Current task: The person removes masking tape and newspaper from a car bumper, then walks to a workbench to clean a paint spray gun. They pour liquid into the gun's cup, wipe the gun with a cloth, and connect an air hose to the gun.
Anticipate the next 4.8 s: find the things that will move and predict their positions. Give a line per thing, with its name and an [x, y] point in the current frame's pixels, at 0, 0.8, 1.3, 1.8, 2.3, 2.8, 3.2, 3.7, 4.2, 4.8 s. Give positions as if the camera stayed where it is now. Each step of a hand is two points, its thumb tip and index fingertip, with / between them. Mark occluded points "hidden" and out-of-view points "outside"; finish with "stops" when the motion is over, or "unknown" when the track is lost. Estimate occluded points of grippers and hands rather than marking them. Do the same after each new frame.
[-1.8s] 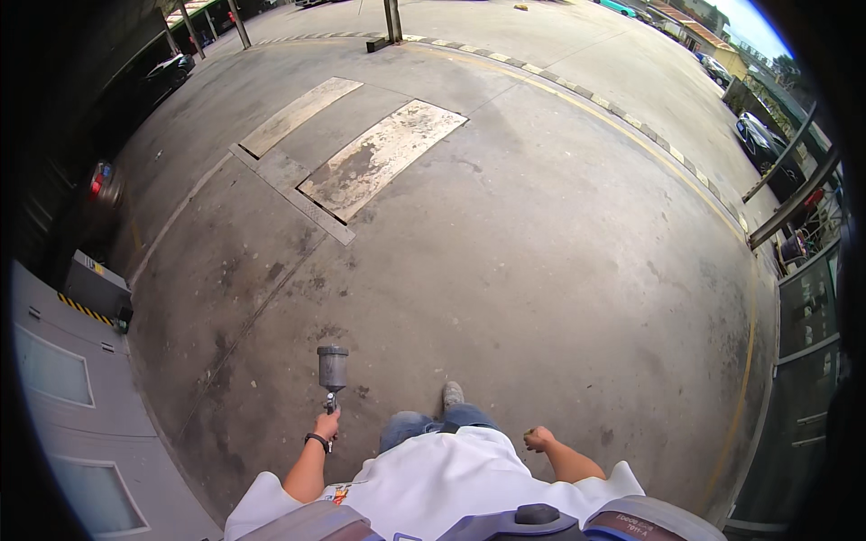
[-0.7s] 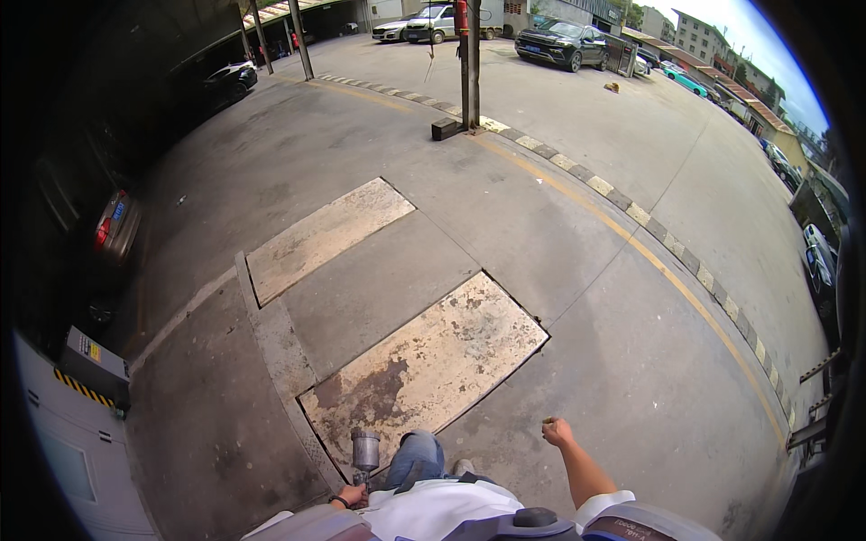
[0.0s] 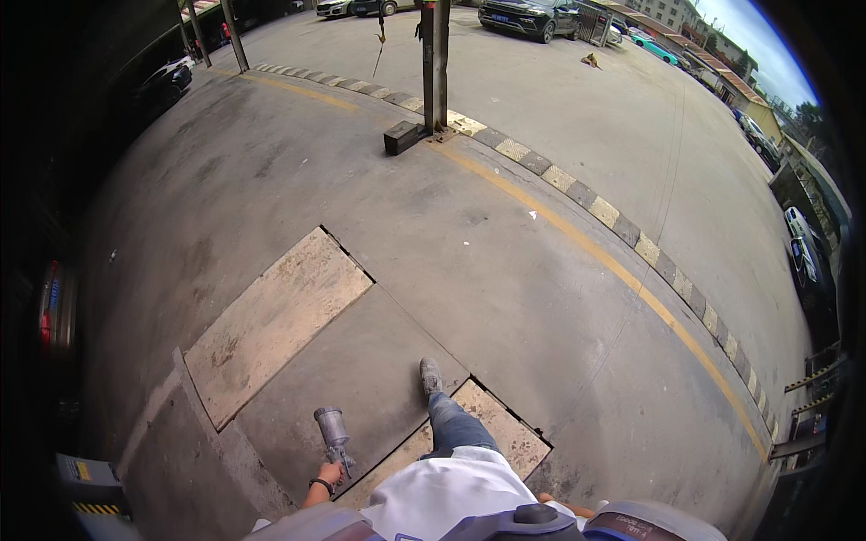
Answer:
gray paint spray gun: [334, 441] [312, 267] [295, 166] [290, 145] [284, 117] [289, 97] [318, 63] [315, 58] [314, 54] [328, 53]
blue air hose with ball stopper: [380, 14] [380, 14] [380, 14] [409, 9] [439, 14] [394, 6] [330, 15] [306, 20] [306, 19] [325, 19]
yellow air blow gun: [382, 38] [382, 38] [382, 38] [401, 50] [431, 50] [390, 51] [334, 62] [313, 79] [313, 81] [325, 93]
small yellow piece: [518, 375] [425, 153] hidden hidden hidden hidden hidden [308, 49] hidden hidden
left hand: [341, 463]/[343, 473] [319, 273]/[320, 279] [302, 172]/[302, 174] [296, 148]/[293, 151] [285, 122]/[283, 124] [289, 102]/[285, 104] [311, 70]/[311, 73] [300, 66]/[301, 69] [299, 62]/[299, 63] [312, 59]/[315, 59]
right hand: [525, 506]/[525, 509] [428, 150]/[425, 154] [384, 64]/[387, 65] [398, 45]/[402, 44] [428, 37]/[433, 36] [385, 34]/[392, 33] [327, 44]/[333, 43] [303, 51]/[308, 51] [302, 47]/[308, 50] [322, 50]/[330, 50]

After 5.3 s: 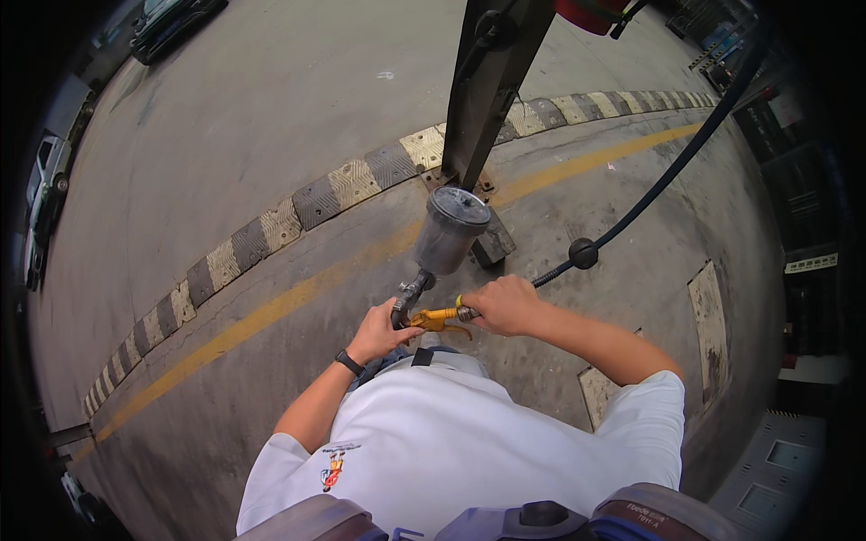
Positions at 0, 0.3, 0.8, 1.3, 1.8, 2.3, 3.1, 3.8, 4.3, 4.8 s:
gray paint spray gun: [432, 266] [389, 194] [334, 192] [329, 198] [334, 180] [253, 232] [221, 455] outside outside outside
blue air hose with ball stopper: [583, 253] [618, 179] [533, 129] [548, 111] [543, 193] [443, 293] outside outside outside outside
yellow air blow gun: [429, 321] [504, 249] [507, 208] [506, 194] [424, 221] stops
small yellow piece: [460, 300] hidden hidden hidden hidden hidden hidden outside outside hidden
left hand: [419, 327]/[402, 316] [390, 247]/[383, 238] [349, 229]/[349, 232] [360, 226]/[358, 233] [342, 219]/[341, 225] [267, 276]/[266, 282] [238, 480]/[238, 482] outside outside outside
right hand: [476, 323]/[472, 306] [528, 242]/[533, 234] [503, 178]/[508, 180] [510, 159]/[517, 159] [498, 244]/[510, 246] [426, 314]/[435, 321] [316, 530]/[321, 532] outside outside outside

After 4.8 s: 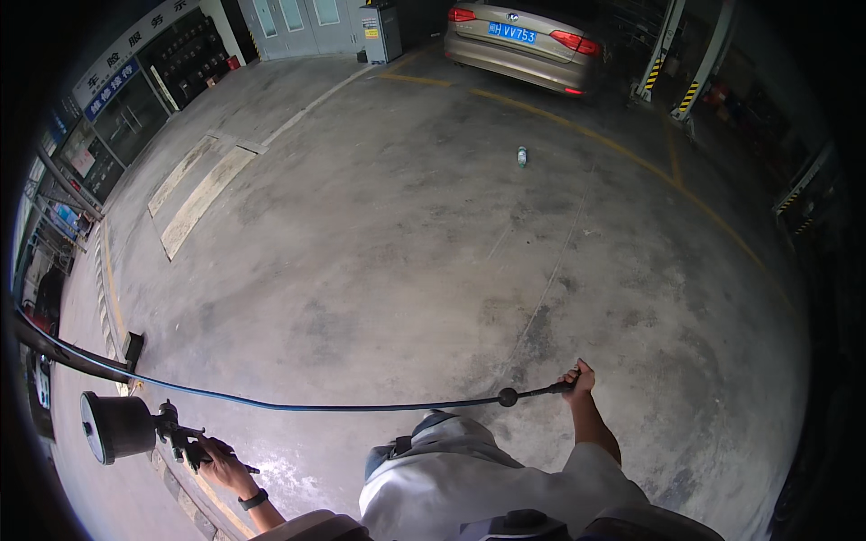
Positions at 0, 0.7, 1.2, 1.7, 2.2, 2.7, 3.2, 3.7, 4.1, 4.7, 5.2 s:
gray paint spray gun: [153, 427] [362, 521] [655, 416] [736, 284] [755, 267] [743, 285] [682, 302] [674, 392] [704, 367] [732, 375] [728, 329]
blue air hose with ball stopper: [507, 396] [687, 430] [704, 410] [744, 400] [787, 415] [766, 354] [748, 283] [734, 237] [747, 244] [773, 281] [764, 234]
small yellow piece: hidden hidden hidden hidden hidden [798, 324] [778, 243] [745, 167] [757, 178] [783, 238] [771, 179]
left hand: [196, 435]/[209, 440] [432, 506]/[441, 516] [645, 420]/[640, 436] [719, 326]/[712, 346] [749, 308]/[745, 322] [738, 321]/[734, 335] [684, 339]/[677, 351] [687, 389]/[683, 396] [715, 371]/[711, 378] [741, 370]/[739, 375] [734, 345]/[731, 351]
right hand: [580, 359]/[577, 370] [733, 392]/[733, 400] [743, 380]/[743, 386] [780, 379]/[779, 382] [820, 400]/[817, 405] [802, 318]/[801, 327] [780, 235]/[780, 246] [747, 159]/[749, 170] [758, 171]/[760, 178] [784, 231]/[784, 235] [770, 173]/[772, 178]

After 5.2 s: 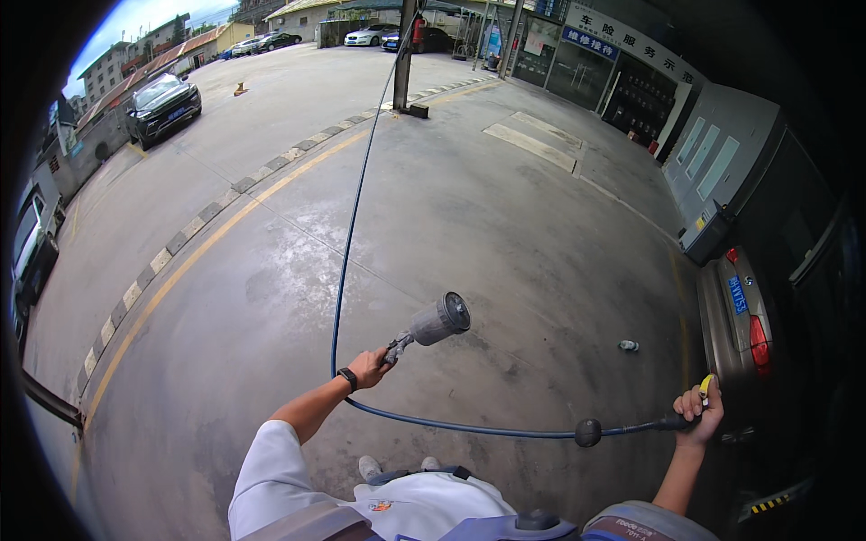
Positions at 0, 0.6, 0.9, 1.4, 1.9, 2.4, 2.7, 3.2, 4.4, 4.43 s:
gray paint spray gun: [419, 333] [408, 442] [385, 509] outside outside outside outside outside [724, 372] [697, 364]
blue air hose with ball stopper: [587, 433] [575, 436] [511, 524] outside outside outside outside hidden [537, 485] [540, 447]
small yellow piece: [706, 385] [670, 331] [607, 407] outside outside outside outside hidden [529, 531] [536, 498]
left hand: [393, 363]/[386, 361] [394, 474]/[385, 474] outside outside outside outside outside outside [631, 451]/[606, 454] [610, 445]/[588, 446]
right hand: [716, 376]/[709, 379] [680, 321]/[675, 331] [617, 393]/[615, 412] outside outside outside outside unknown

